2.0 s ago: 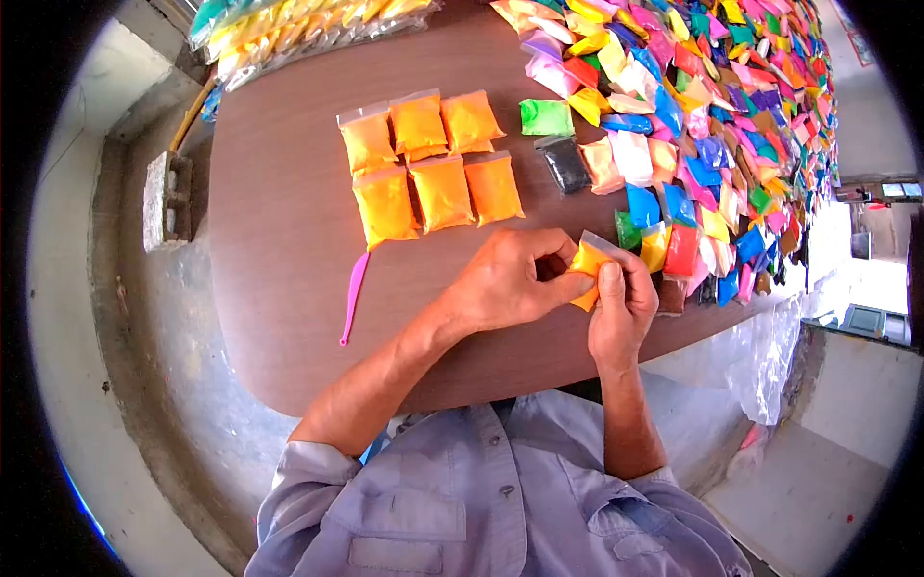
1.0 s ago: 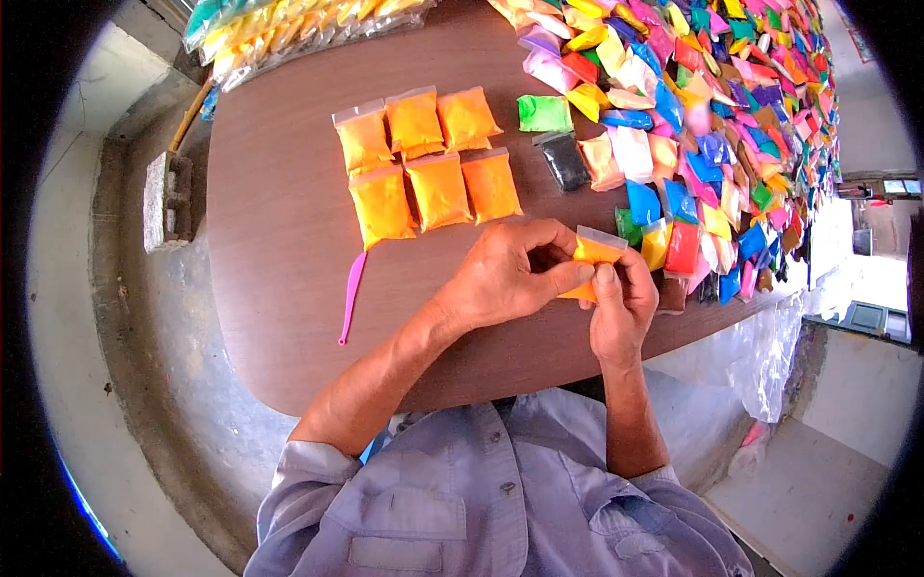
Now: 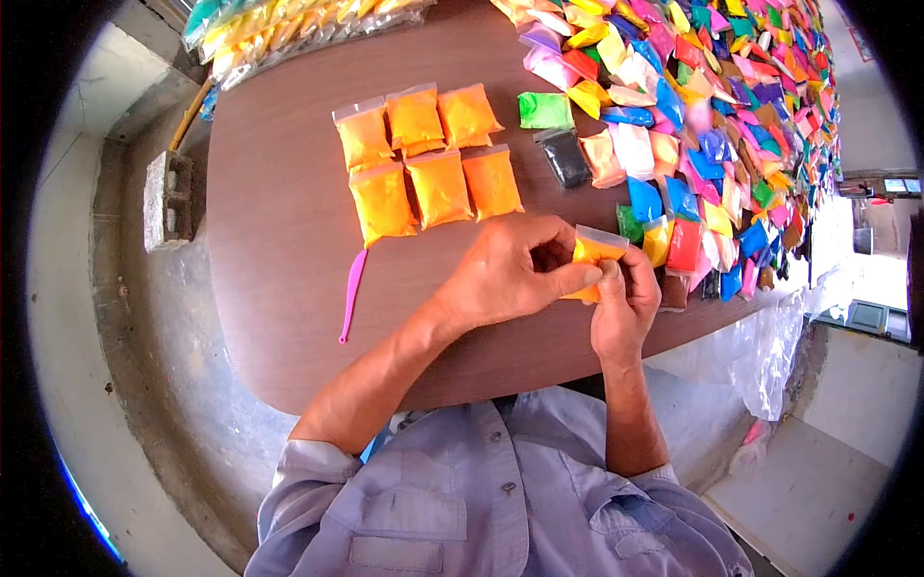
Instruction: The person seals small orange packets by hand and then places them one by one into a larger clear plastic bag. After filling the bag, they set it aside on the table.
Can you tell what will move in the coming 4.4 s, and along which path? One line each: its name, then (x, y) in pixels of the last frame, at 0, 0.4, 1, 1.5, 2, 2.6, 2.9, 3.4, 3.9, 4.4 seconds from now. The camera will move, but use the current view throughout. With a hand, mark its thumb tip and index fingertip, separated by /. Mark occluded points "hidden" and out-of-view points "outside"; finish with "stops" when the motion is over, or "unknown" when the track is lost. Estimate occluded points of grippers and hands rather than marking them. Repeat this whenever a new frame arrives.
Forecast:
small orange packet: (593, 261) (586, 259) (598, 256) (596, 255) (593, 258) (580, 272) (574, 265) (576, 267) (564, 278) (565, 280)
left hand: (589, 262)/(570, 255) (583, 272)/(564, 257) (588, 281)/(577, 258) (588, 285)/(576, 256) (585, 258)/(564, 259) (586, 265)/(576, 257) (582, 252)/(573, 244) (580, 258)/(572, 249) (583, 270)/(574, 257) (577, 257)/(569, 251)
right hand: (604, 264)/(598, 241) (603, 261)/(592, 243) (611, 262)/(599, 240) (610, 259)/(601, 239) (608, 260)/(595, 240) (602, 263)/(592, 245) (594, 263)/(588, 242) (593, 266)/(590, 238) (575, 278)/(588, 227) (573, 278)/(575, 256)

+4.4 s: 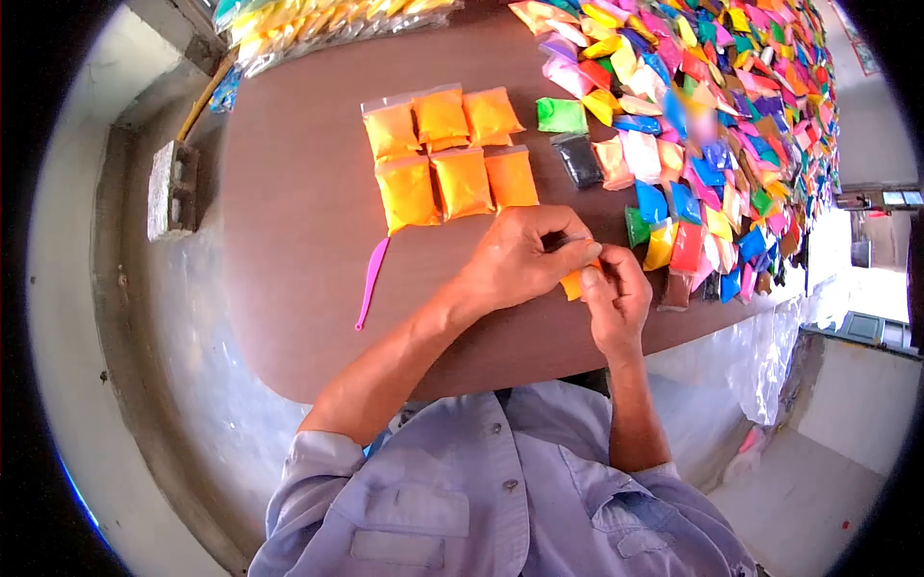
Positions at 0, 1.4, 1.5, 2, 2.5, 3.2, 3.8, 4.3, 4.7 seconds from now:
small orange packet: (577, 274) (586, 262) (587, 270) (597, 255) (587, 271) (585, 282) stops
pink plastic knife tool: (370, 283) (370, 283) (370, 283) (370, 283) (370, 279) (381, 287) (446, 295) (446, 289) (455, 295)
left hand: (590, 252)/(582, 247) (595, 256)/(580, 247) (586, 256)/(574, 250) (586, 238)/(571, 208) (376, 303)/(362, 295) (375, 309)/(369, 307) (442, 318)/(434, 320) (448, 307)/(443, 299) (453, 309)/(450, 307)
right hand: (585, 272)/(586, 252) (595, 271)/(589, 255) (593, 274)/(587, 257) (604, 261)/(605, 235) (587, 295)/(604, 262) (587, 319)/(602, 293) (582, 324)/(593, 297) stops

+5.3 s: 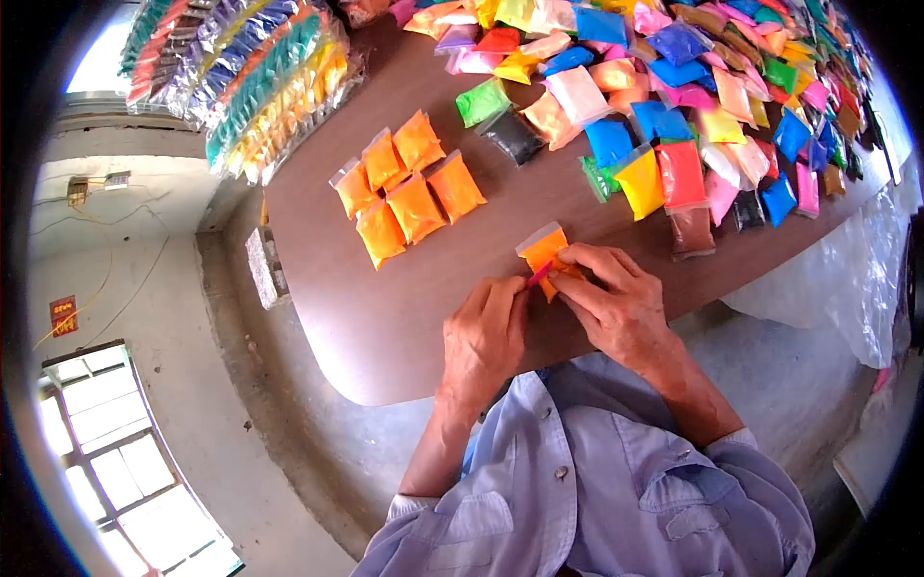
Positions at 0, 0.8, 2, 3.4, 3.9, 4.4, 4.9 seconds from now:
pink plastic knife tool: (534, 278) (531, 250) (534, 264) (526, 279) (538, 284) (542, 292) (523, 290)
left hand: (521, 294)/(520, 283) (519, 258)/(514, 255) (520, 275)/(514, 273) (515, 292)/(510, 290) (528, 297)/(522, 299) (532, 313)/(528, 311) (515, 306)/(510, 305)

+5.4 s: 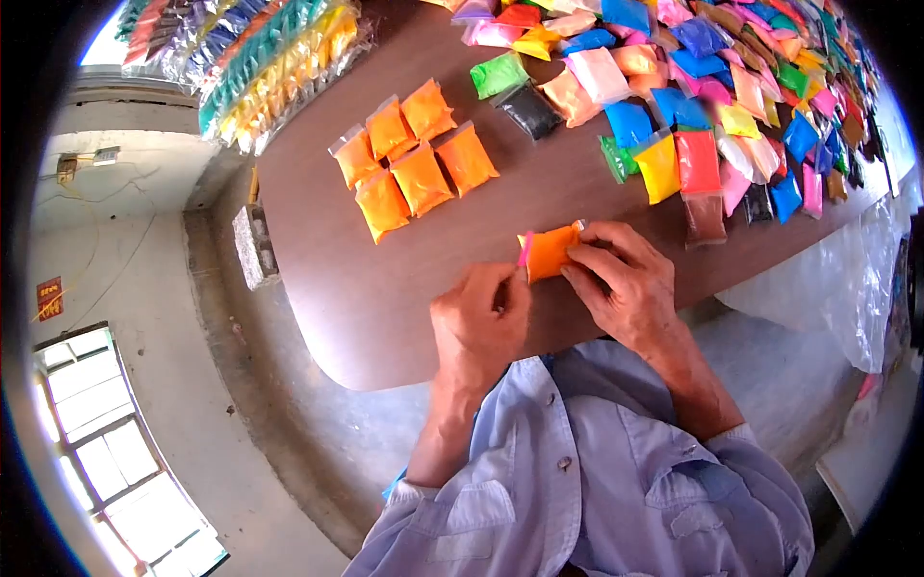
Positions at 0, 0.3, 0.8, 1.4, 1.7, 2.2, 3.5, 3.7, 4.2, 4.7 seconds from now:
small orange packet: (550, 252) (553, 244) (567, 243) (551, 247) (548, 254) (545, 253) (547, 247) (549, 246) (554, 245) (554, 257)
pink plastic knife tool: (523, 257) (562, 244) (560, 234) (557, 252) (496, 250) (490, 263) (506, 244) (510, 240) (509, 241) (542, 247)
left hand: (517, 273)/(511, 272) (547, 260)/(543, 261) (548, 248)/(543, 244) (535, 266)/(529, 267) (485, 269)/(481, 267) (486, 282)/(481, 284) (506, 265)/(500, 264) (498, 256)/(490, 258) (496, 258)/(490, 255) (524, 259)/(519, 253)
right hand: (569, 270)/(575, 251) (570, 271)/(574, 251) (571, 269)/(576, 253) (570, 268)/(577, 254) (568, 269)/(577, 255) (564, 276)/(576, 256) (566, 279)/(562, 245) (569, 276)/(561, 246) (581, 263)/(563, 242) (586, 257)/(570, 249)

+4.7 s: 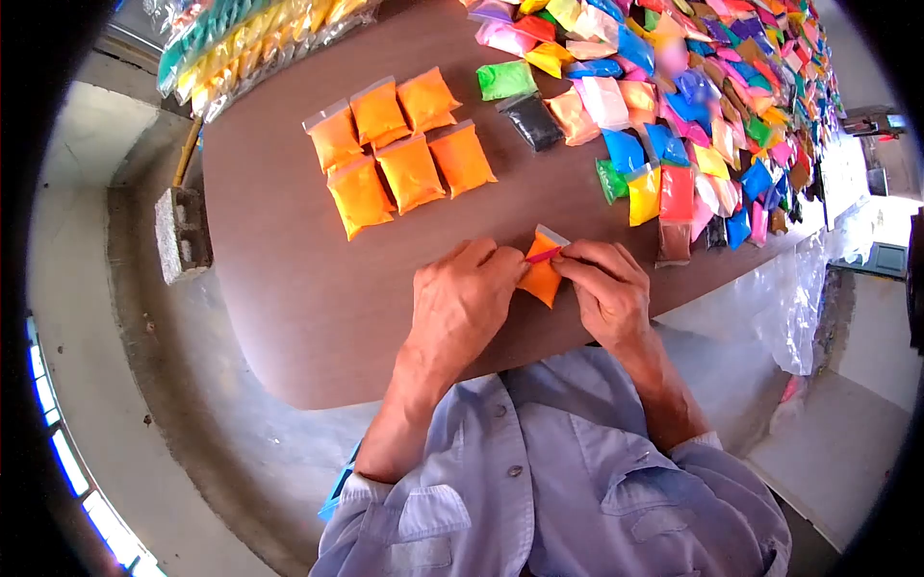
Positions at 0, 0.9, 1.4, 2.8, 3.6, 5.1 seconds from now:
small orange packet: (543, 268) (545, 272) (548, 266) (548, 265) (534, 233) (460, 157)
pink plastic knife tool: (537, 258) (546, 235) (550, 259) (504, 247) (257, 150) (253, 161)
left hand: (517, 269)/(513, 262) (527, 245)/(518, 246) (527, 272)/(529, 267) (487, 259)/(480, 256) (256, 160)/(262, 167) (252, 170)/(247, 170)
right hand: (572, 270)/(561, 262) (573, 274)/(563, 264) (552, 305)/(555, 283) (559, 298)/(559, 285) (550, 266)/(548, 250) (762, 247)/(772, 237)

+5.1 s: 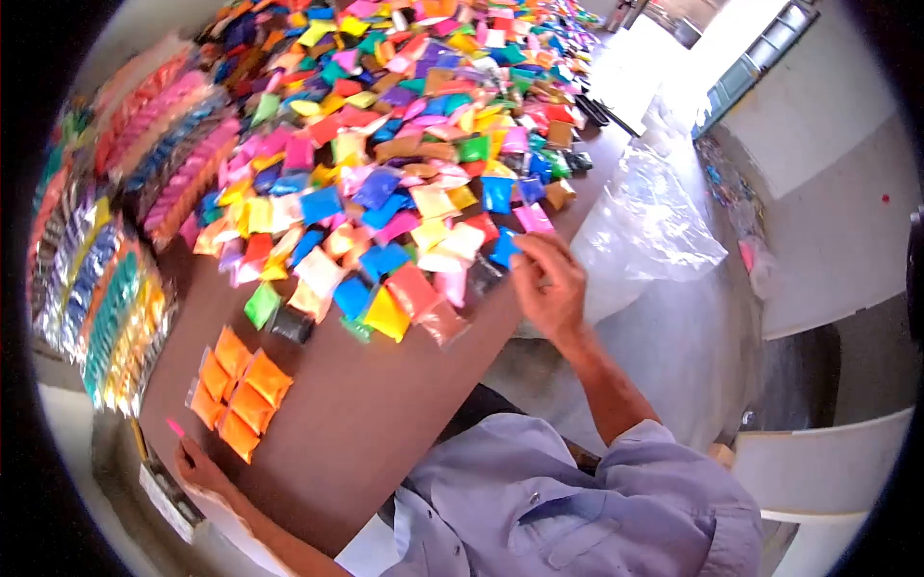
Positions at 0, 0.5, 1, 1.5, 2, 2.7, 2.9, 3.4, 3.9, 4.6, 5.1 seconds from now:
pink plastic knife tool: (179, 431) (198, 456) (202, 457) (197, 460) (199, 458) (198, 461) (198, 458) (197, 459) (198, 460) (204, 464) (222, 464)
large clear plastic sack: (642, 231) (642, 231) (638, 236) (614, 263) stops
clear plastic packing bag: hidden hidden hidden hidden hidden hidden hidden hidden (626, 253) (620, 192) (392, 331)
left hand: (182, 438)/(180, 438) (200, 464)/(197, 466) (202, 457)/(201, 461) (197, 465)/(192, 466) (200, 465)/(195, 466) (198, 466)/(194, 466) (199, 464)/(193, 465) (197, 465)/(193, 467) (198, 467)/(193, 467) (193, 472)/(188, 474) (364, 430)/(336, 404)
right hand: (516, 258)/(518, 242) (626, 228)/(638, 211) (598, 268)/(600, 260) (574, 293)/(577, 295) (565, 297)/(572, 287) (613, 256)/(623, 238) (618, 270)/(632, 253) (602, 285)/(619, 261) (614, 247)/(619, 248) (644, 224)/(648, 227) (427, 410)/(408, 396)

